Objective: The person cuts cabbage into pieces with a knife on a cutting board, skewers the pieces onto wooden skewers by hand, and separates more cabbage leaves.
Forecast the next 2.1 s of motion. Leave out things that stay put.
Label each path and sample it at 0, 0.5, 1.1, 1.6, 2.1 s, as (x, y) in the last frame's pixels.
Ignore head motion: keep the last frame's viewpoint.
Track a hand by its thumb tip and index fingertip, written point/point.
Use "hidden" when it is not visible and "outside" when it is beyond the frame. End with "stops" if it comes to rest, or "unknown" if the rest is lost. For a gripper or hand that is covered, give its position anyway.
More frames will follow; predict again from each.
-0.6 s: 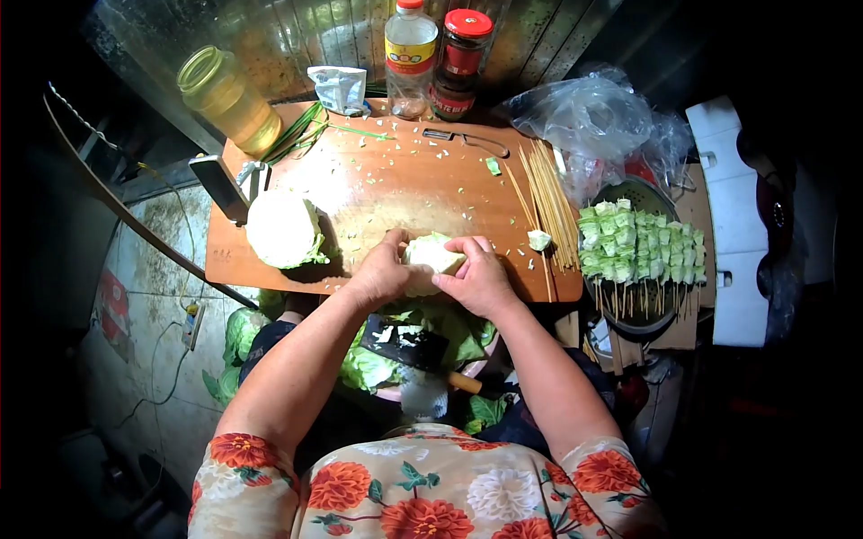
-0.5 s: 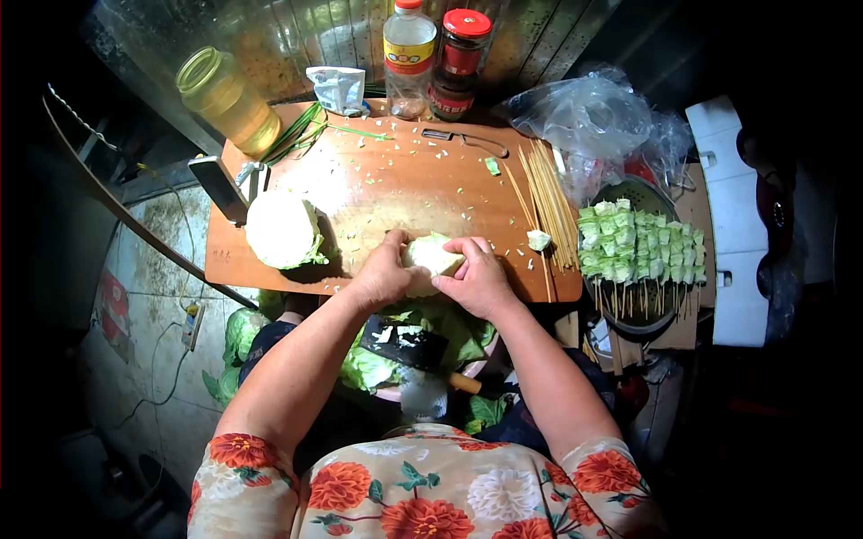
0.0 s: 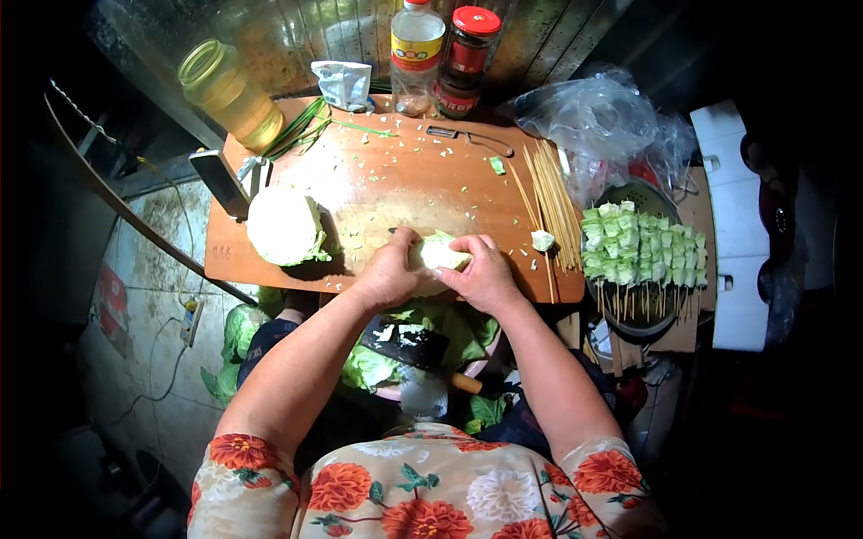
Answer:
left hand: (423, 272)/(415, 243) (431, 274)/(419, 246) (432, 273)/(420, 243) (436, 275)/(431, 246) (448, 273)/(436, 250)
right hand: (439, 272)/(454, 250) (444, 276)/(456, 247) (454, 270)/(457, 246) (450, 268)/(455, 246) (455, 261)/(460, 248)

